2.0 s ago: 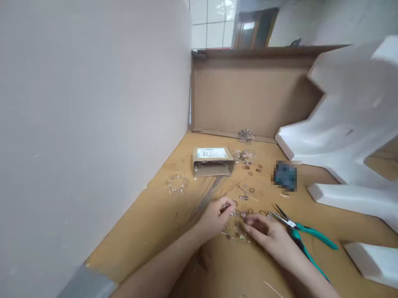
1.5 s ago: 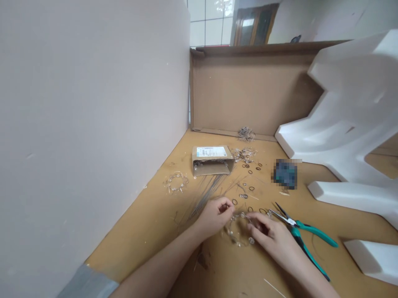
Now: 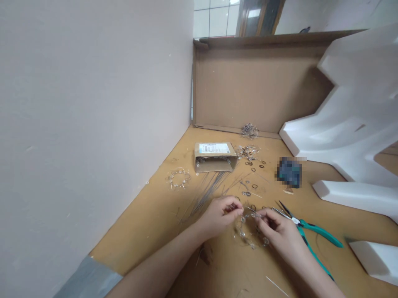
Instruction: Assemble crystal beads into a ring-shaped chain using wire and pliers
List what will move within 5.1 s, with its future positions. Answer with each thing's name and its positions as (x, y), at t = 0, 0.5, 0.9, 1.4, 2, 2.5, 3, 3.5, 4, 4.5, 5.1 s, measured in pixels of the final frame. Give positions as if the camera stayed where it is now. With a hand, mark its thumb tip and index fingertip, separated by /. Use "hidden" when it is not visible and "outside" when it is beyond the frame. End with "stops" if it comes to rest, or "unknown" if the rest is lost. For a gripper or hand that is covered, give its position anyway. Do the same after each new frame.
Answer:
crystal bead wire ring: (251, 230) (249, 229) (246, 225) (245, 226) (245, 226) (246, 228) (245, 229) (242, 236) (241, 233) (245, 235) (245, 237)
left hand: (242, 211)/(242, 214) (242, 212)/(243, 215) (238, 206)/(238, 210) (238, 207)/(239, 212) (239, 209)/(243, 213) (240, 211)/(242, 215) (242, 210)/(242, 215) (246, 213)/(247, 217) (242, 211)/(244, 216) (244, 213)/(247, 218) (244, 218)/(246, 222)
right hand: (256, 218)/(254, 221) (254, 216)/(254, 220) (252, 215)/(253, 219) (252, 217)/(252, 221) (253, 217)/(253, 220) (253, 219)/(253, 222) (252, 216)/(254, 225) (250, 224)/(252, 234) (246, 225)/(239, 227) (254, 226)/(252, 237) (251, 228)/(251, 239)

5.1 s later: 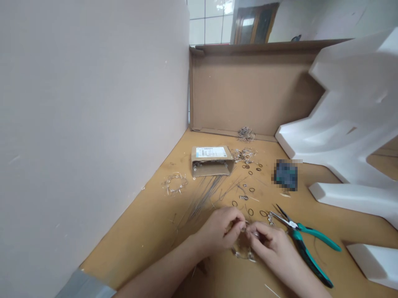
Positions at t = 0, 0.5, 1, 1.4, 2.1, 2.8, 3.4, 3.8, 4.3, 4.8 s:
crystal bead wire ring: (243, 243) (242, 243) (241, 244) (244, 249) (244, 252) (246, 256) (247, 253) stops
left hand: (242, 224)/(244, 228) (240, 221)/(242, 225) (239, 220)/(242, 223) (241, 225)/(245, 228) (241, 231)/(243, 234) (245, 236)/(243, 238) (244, 235)/(242, 236) (240, 234)/(242, 236) (244, 236)/(245, 235) (240, 234)/(241, 234)
right hand: (249, 234)/(249, 246) (249, 236)/(244, 239) (247, 232)/(245, 236) (253, 236)/(255, 241) (253, 235)/(248, 239) (253, 235)/(249, 245) (253, 233)/(243, 236) (256, 235)/(251, 238) (253, 234)/(252, 239) (256, 232)/(248, 233)

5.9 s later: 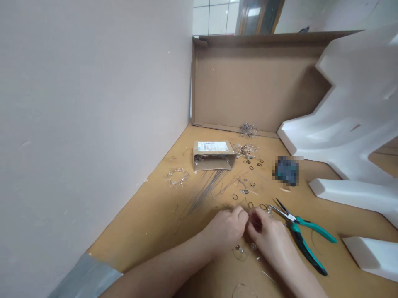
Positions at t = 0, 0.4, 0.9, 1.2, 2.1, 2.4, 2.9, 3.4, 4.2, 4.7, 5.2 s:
crystal bead wire ring: (246, 243) (244, 245) (244, 247) (244, 245) (243, 239) (242, 237) (241, 237) (241, 241) (241, 247) (239, 245) (238, 245)
left hand: (240, 225)/(241, 226) (241, 225)/(244, 224) (242, 227)/(244, 226) (244, 226)/(243, 226) (237, 212)/(241, 213) (235, 214)/(240, 214) (234, 214)/(237, 215) (234, 219)/(237, 221) (231, 224)/(232, 227) (233, 220)/(236, 223) (235, 218)/(238, 222)
right hand: (251, 222)/(250, 224) (251, 225)/(246, 219) (252, 225)/(247, 226) (253, 223)/(248, 226) (254, 223)/(250, 227) (254, 221)/(250, 226) (254, 222)/(251, 227) (253, 225)/(251, 230) (254, 231)/(250, 235) (253, 230)/(251, 235) (249, 227)/(249, 235)

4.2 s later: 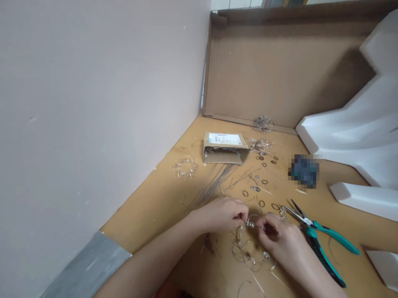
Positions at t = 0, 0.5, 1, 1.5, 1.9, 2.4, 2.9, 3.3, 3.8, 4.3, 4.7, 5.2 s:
crystal bead wire ring: (250, 245) (248, 243) (247, 243) (249, 240) (247, 237) (249, 234) (250, 234) (256, 228) (253, 226) (254, 229) (255, 230) (251, 231)
left hand: (240, 221)/(242, 224) (243, 217)/(245, 220) (245, 215)/(248, 219) (244, 217)/(247, 220) (244, 214)/(246, 213) (245, 212)/(244, 208) (248, 209)/(246, 205) (250, 209)/(250, 207) (248, 205)/(249, 208) (247, 212)/(246, 218) (247, 211)/(243, 219) (250, 211)/(248, 215)
right hand: (265, 230)/(260, 234) (264, 230)/(261, 234) (260, 226)/(259, 234) (262, 226)/(263, 234) (261, 225)/(261, 233) (262, 228)/(257, 229) (265, 223)/(263, 226) (270, 219)/(267, 220) (269, 218)/(266, 220) (268, 221)/(266, 225) (269, 220)/(266, 224) (266, 222)/(264, 227)

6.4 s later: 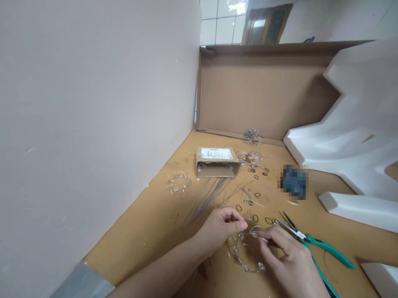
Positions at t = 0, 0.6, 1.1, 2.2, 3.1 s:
crystal bead wire ring: (247, 252) (244, 254) (242, 254) (235, 259) (236, 252)
green-handled needle-nose pliers: (310, 244) (310, 244) (310, 244) hidden (298, 260)
left hand: (250, 225)/(243, 227) (245, 216)/(241, 222) (248, 218)/(240, 222) (248, 218)/(239, 222) (244, 218)/(240, 224)
right hand: (261, 238)/(257, 244) (255, 241)/(251, 244) (253, 241)/(250, 247) unknown

